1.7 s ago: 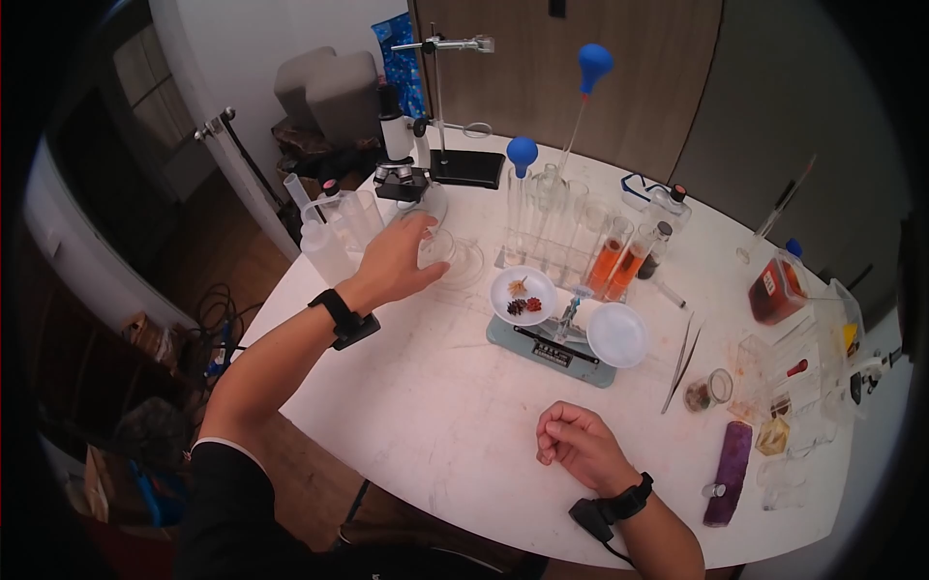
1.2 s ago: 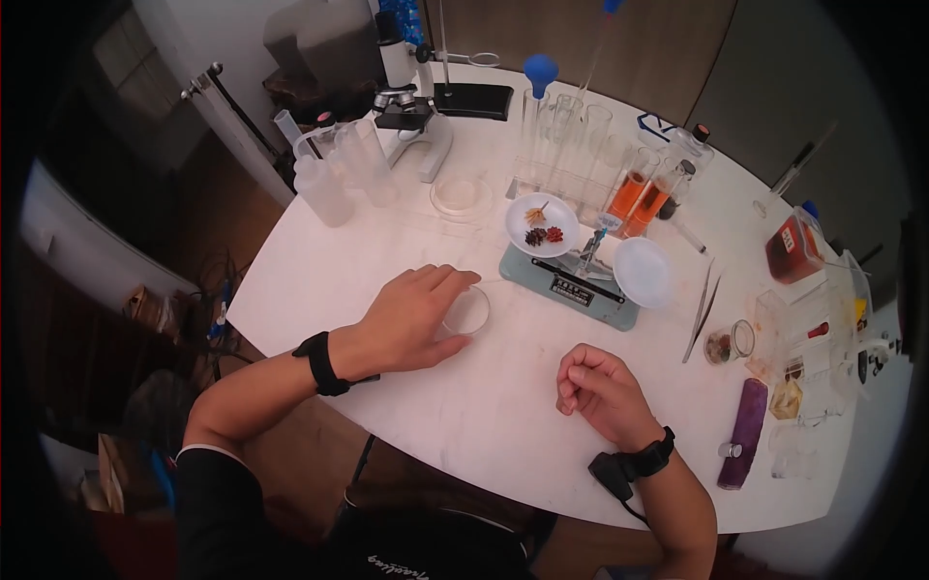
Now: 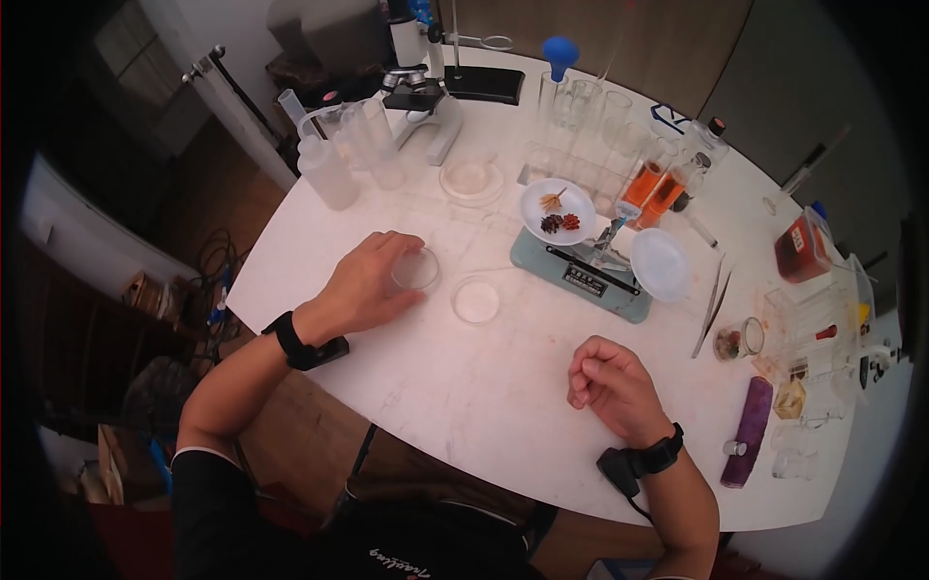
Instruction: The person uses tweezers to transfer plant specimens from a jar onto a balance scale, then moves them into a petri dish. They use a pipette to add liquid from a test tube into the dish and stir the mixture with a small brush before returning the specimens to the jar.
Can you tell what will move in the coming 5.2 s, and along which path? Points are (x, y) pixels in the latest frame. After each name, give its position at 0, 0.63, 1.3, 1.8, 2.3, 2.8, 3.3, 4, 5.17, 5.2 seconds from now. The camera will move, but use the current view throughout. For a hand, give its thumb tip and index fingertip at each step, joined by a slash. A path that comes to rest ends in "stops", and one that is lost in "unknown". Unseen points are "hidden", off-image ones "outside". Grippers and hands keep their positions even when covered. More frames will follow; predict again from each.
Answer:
small clear petri dish lid: (414, 268) (420, 278) (421, 278) (421, 278) (421, 278) (421, 279) (438, 219) (457, 189) (464, 185) (464, 185)
large clear petri dish: (470, 180) (470, 180) (470, 180) (476, 177) (488, 157) stops
left hand: (414, 295)/(419, 247) (424, 309)/(424, 255) (428, 271)/(426, 233) (458, 199)/(453, 172) (469, 179)/(459, 158) (419, 299)/(414, 256) (434, 236)/(429, 201) (458, 205)/(446, 173) (441, 289)/(436, 231) (438, 306)/(435, 244)

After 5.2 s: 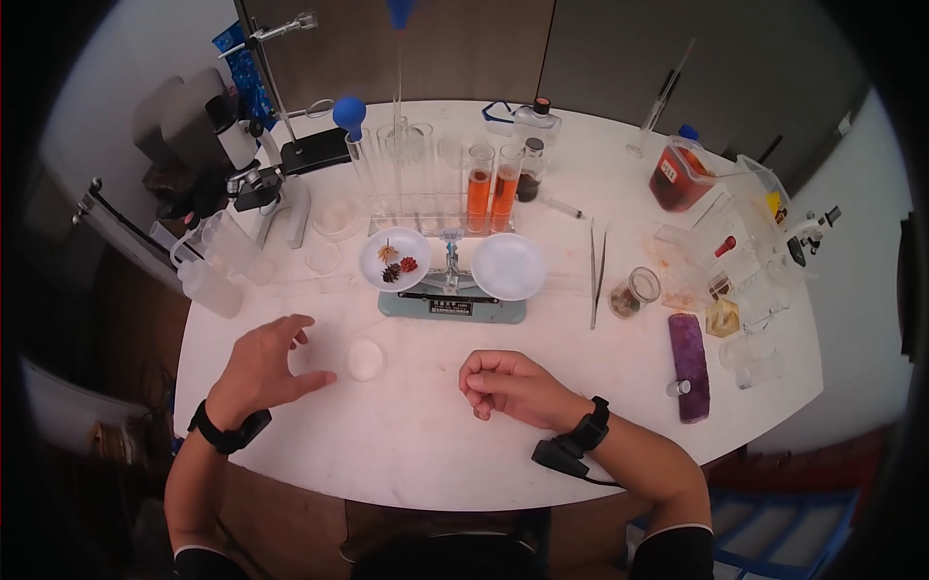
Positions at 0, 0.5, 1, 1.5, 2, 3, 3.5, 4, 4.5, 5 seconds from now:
small clear petri dish base: (366, 360) (368, 360) (412, 365) (419, 369) stops
long glass pipette with blue bulb: (399, 113) (399, 113) (399, 113) (399, 113) (399, 113) (396, 100) (393, 90) (403, 54) (405, 29) outside
left hand: (327, 379)/(307, 326) (363, 396)/(350, 345) (399, 394)/(392, 348) (393, 374)/(386, 348) (351, 319)/(357, 323) (348, 314)/(355, 316) stops
right hand: (474, 380)/(469, 389) (524, 390)/(517, 399) (649, 349)/(643, 375) (738, 287)/(721, 304) outside/(536, 16) outside/(376, 12) outside outside outside unknown

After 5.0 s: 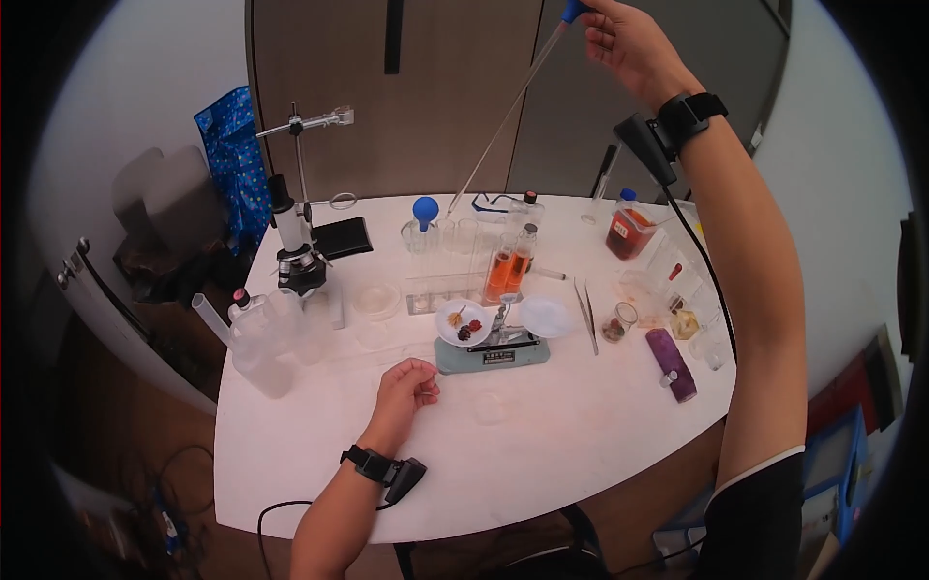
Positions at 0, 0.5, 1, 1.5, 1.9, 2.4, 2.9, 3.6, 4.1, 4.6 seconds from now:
long glass pipette with blue bulb: (517, 101) (592, 131) (576, 141) (561, 160) (553, 167) (550, 171) (548, 178) (547, 181) (548, 179) (552, 172)
right hand: outside/(583, 10) (653, 45)/(650, 58) (637, 55)/(635, 68) (608, 68)/(608, 81) (595, 74)/(597, 87) (591, 77)/(596, 89) (585, 82)/(592, 97) (582, 86)/(588, 100) (584, 84)/(591, 99) (591, 79)/(595, 95)

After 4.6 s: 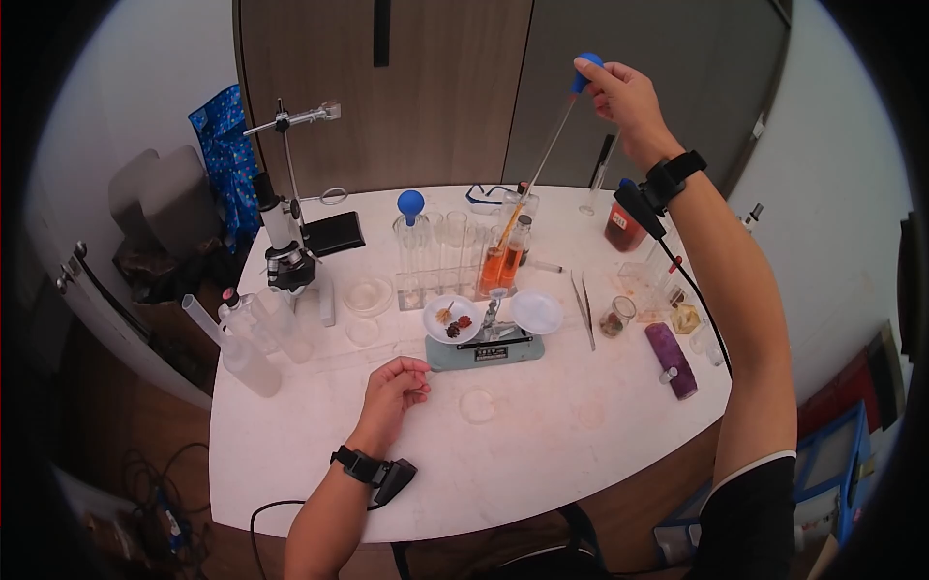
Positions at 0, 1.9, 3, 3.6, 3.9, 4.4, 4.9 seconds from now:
long glass pipette with blue bulb: (543, 161) (561, 149) (567, 143) (577, 145) (591, 152) (608, 149) (629, 161)
right hand: (579, 62)/(586, 79) (610, 55)/(614, 70) (617, 53)/(619, 69) (643, 59)/(641, 74) (670, 80)/(667, 94) (693, 91)/(689, 102) (740, 102)/(732, 112)

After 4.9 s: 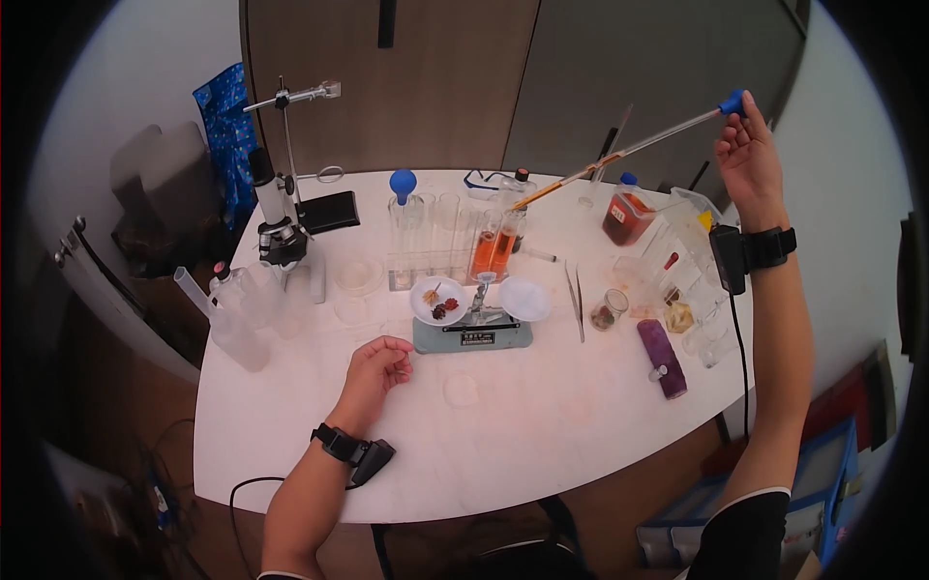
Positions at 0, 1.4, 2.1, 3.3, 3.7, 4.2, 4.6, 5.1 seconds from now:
long glass pipette with blue bulb: (627, 151) (590, 332) (588, 340) stops
tan dried plant sprig: (431, 296) (431, 296) (431, 296) (431, 296) (431, 296) (431, 296) (431, 296) (429, 324)
left hand: (399, 353)/(409, 350) (398, 351)/(407, 349) (397, 351)/(409, 349) (395, 352)/(409, 349) (395, 351)/(408, 349) (380, 318)/(388, 317) (437, 294)/(431, 283) (432, 283)/(427, 281)
right hand: (745, 98)/(737, 108) (715, 265)/(690, 257) (709, 274)/(683, 258) (706, 273)/(680, 257) (707, 272)/(679, 257) (710, 267)/(680, 249) stops

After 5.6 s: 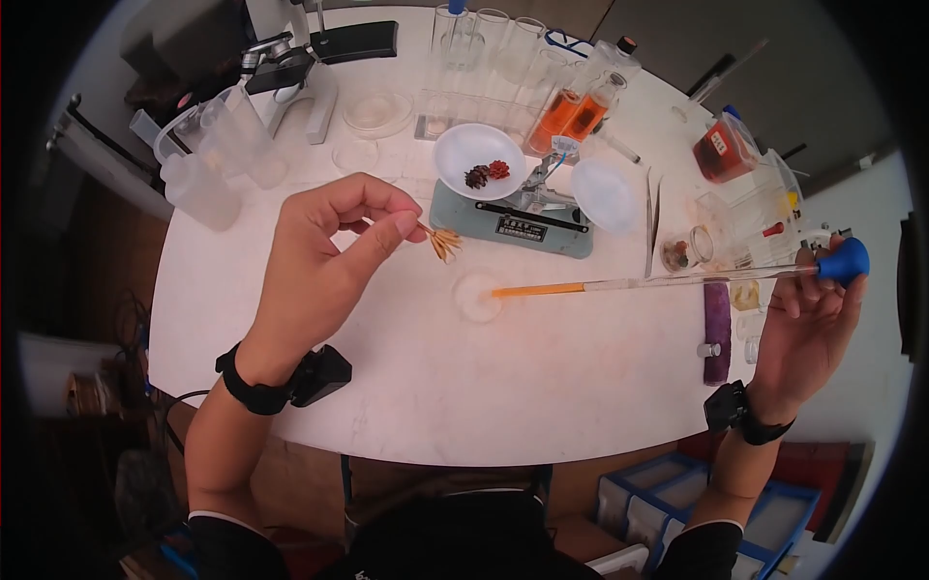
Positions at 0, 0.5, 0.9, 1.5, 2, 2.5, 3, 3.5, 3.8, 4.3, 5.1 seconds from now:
tan dried plant sprig: (443, 242) (473, 288) (474, 291) (472, 300) stops
left hand: (413, 219)/(413, 221) (454, 272)/(451, 277) (457, 273)/(452, 277) (454, 280)/(451, 281) (454, 279)/(448, 279) (453, 280)/(448, 281) (451, 280)/(449, 280) (454, 280)/(449, 280) stops
right hand: (859, 286)/(834, 235) (874, 299)/(849, 239) (887, 302)/(865, 244) (889, 302)/(867, 242) (888, 300)/(865, 239) stops

